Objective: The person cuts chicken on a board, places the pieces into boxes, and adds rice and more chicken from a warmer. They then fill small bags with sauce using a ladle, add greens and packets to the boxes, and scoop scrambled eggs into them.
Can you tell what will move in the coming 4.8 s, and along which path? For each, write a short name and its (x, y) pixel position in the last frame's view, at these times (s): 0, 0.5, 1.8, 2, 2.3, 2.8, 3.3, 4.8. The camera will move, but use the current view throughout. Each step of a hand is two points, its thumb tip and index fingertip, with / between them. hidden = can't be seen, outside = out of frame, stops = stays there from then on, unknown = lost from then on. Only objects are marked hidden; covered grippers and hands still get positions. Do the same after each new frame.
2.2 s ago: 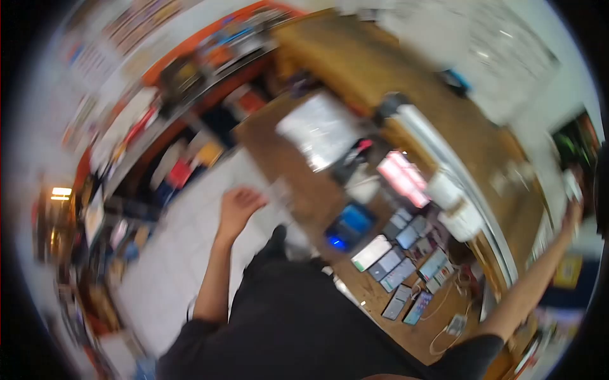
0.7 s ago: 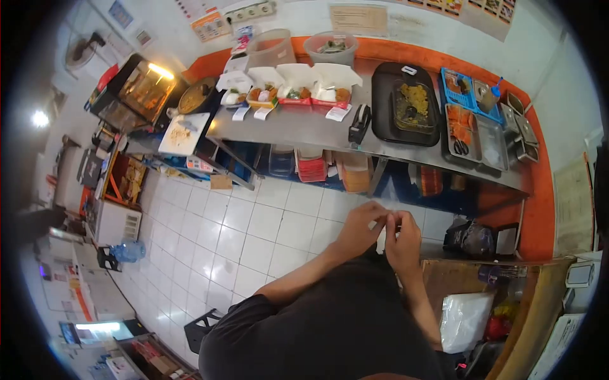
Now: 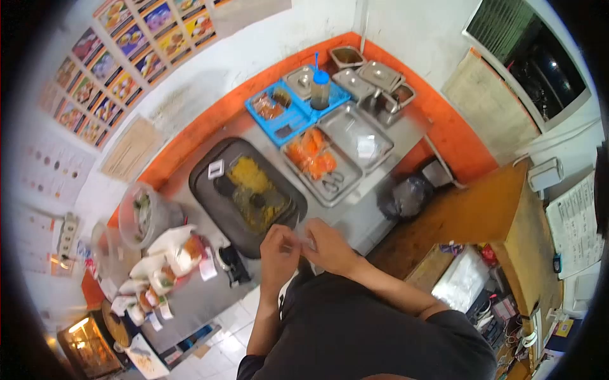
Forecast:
small clear plastic sauce bag: (303, 237) (316, 125) (333, 99) (332, 97) (336, 97) (341, 87) (347, 81) (350, 38)
black-handled sauce ladle: (353, 60) (353, 60) (350, 54) (354, 53) (354, 51) (356, 50) (360, 52) (366, 27)
left hand: (293, 240)/(290, 238) (327, 133)/(314, 117) (341, 103)/(328, 93) (340, 101)/(328, 90) (345, 101)/(332, 91) (350, 92)/(338, 81) (356, 86)/(344, 75) (356, 40)/(344, 32)
right hand: (306, 241)/(312, 240) (345, 80)/(348, 75) (355, 55)/(352, 55) (360, 51)/(359, 53) (356, 49)/(355, 52) (358, 49)/(357, 52) (361, 51)/(360, 53) (386, 29)/(385, 30)

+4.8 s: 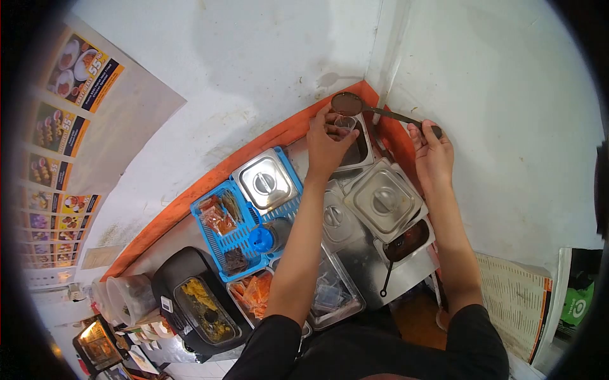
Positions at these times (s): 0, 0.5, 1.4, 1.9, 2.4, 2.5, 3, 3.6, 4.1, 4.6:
small clear plastic sauce bag: (344, 126) (344, 128) (348, 125) (346, 132) (329, 151) (335, 164) (315, 281) outside outside (157, 376)
black-handled sauce ladle: (381, 111) (391, 116) (398, 126) (394, 130) (367, 156) (364, 157) (352, 164) stops
left hand: (356, 133)/(335, 108) (361, 134)/(339, 101) (362, 133)/(343, 99) (358, 141)/(341, 107) (336, 159)/(315, 116) (340, 177)/(316, 124) (297, 285)/(280, 268) outside outside (154, 377)/(152, 375)
right hand: (427, 122)/(423, 122) (440, 124)/(438, 123) (442, 149)/(448, 147) (434, 143)/(436, 142) (375, 152)/(384, 134) (362, 168)/(367, 143) (330, 273)/(331, 270) outside outside (208, 376)/(209, 375)

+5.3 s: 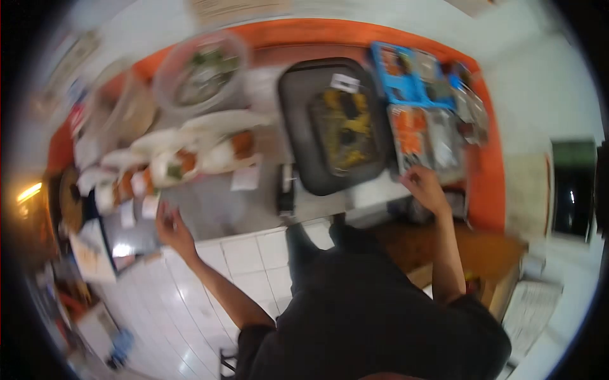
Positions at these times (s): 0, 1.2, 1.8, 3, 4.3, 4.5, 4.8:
small clear plastic sauce bag: hidden (462, 153) (462, 146) (454, 138) (475, 110) (484, 105) (484, 112)
squeeze bottle with blue cap: (441, 86) (441, 86) (441, 86) (441, 86) (477, 81) (496, 95) (509, 101)
left hand: (172, 210)/(162, 204) (453, 158)/(450, 145) (461, 152)/(460, 146) (450, 140)/(451, 137) (475, 116)/(475, 97) (484, 110)/(486, 92) (484, 115)/(486, 97)
right hand: (403, 179)/(409, 180) (464, 143)/(461, 144) (471, 148)/(468, 145) (457, 141)/(458, 142) (473, 93)/(478, 69) (495, 104)/(498, 78) (505, 102)/(504, 87)

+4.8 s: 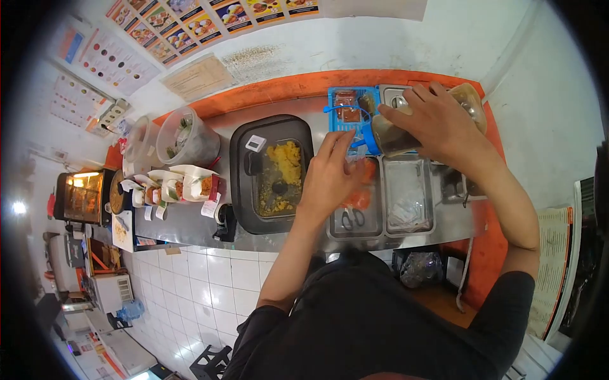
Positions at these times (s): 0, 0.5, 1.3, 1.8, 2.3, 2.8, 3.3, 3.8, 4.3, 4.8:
small clear plastic sauce bag: (352, 158) (361, 160) (371, 148) (355, 129) (320, 155) (191, 218) (130, 264) (121, 242) (123, 231) (119, 206)
squeeze bottle with blue cap: (409, 125) (413, 122) (417, 124) (413, 110) (402, 126) (402, 126) (402, 126) hidden hidden hidden
left hand: (358, 162)/(355, 133) (363, 163)/(360, 135) (377, 152)/(375, 126) (357, 139)/(352, 102) (307, 160)/(304, 114) (185, 222)/(175, 209) (130, 265)/(124, 260) (123, 245)/(119, 239) (124, 234)/(121, 232) (121, 206)/(121, 203)
right hand: (416, 131)/(388, 105) (412, 122)/(399, 109) (426, 139)/(405, 106) (399, 127)/(414, 105) (345, 156)/(344, 140) (197, 217)/(195, 212) (129, 261)/(130, 259) (118, 242)/(119, 240) (124, 228)/(125, 227) (140, 222)/(141, 221)

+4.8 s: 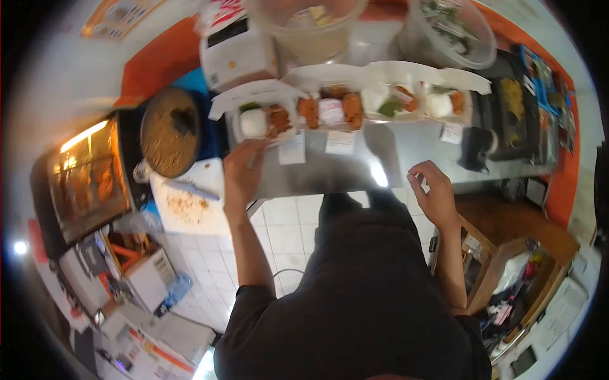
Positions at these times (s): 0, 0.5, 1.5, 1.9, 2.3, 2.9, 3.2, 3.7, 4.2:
small clear plastic sauce bag: (258, 152) (297, 103) hidden hidden hidden hidden hidden hidden hidden
left hand: (264, 151)/(268, 143) (307, 102)/(304, 95) (432, 319)/(435, 316) (428, 326)/(427, 325) (426, 324)/(429, 316) (438, 327)/(443, 323) (439, 325)/(444, 323) (426, 329)/(427, 327) (428, 337)/(429, 334)
right hand: (413, 176)/(415, 174) (432, 251)/(432, 254) (376, 344)/(378, 342) (390, 341)/(389, 339) (398, 339)/(396, 337) unknown

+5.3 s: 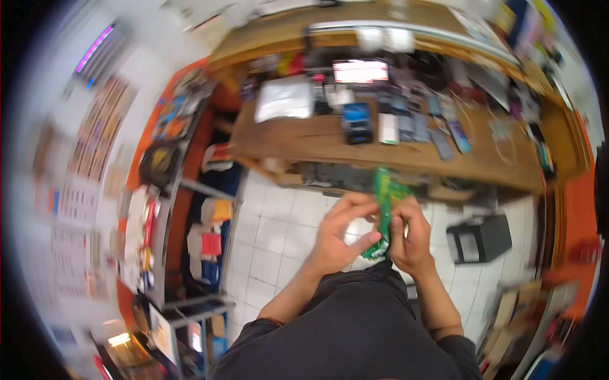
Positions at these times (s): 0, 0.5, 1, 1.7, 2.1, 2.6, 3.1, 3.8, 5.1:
green and yellow sachet pouch: (385, 211) (261, 277) (199, 259) (173, 179) (170, 173) (155, 160) (156, 144) (156, 124) (149, 132)
small colorful condiment sachets: hidden hidden hidden hidden hidden hidden hidden (164, 106) (128, 232)
left hand: (373, 235)/(377, 208) (217, 301)/(209, 297) (158, 276)/(153, 274) (143, 182)/(143, 174) (146, 171)/(144, 164) (135, 153)/(135, 147) (136, 134)/(136, 130) (145, 114)/(144, 113) (145, 215)/(144, 214)
right hand: (389, 218)/(390, 217) (226, 312)/(228, 296) (164, 256)/(169, 249) (147, 162)/(147, 161) (159, 175)/(157, 176) (144, 154)/(144, 154) (142, 133)/(141, 133) (155, 100)/(156, 101) (181, 160)/(177, 167)

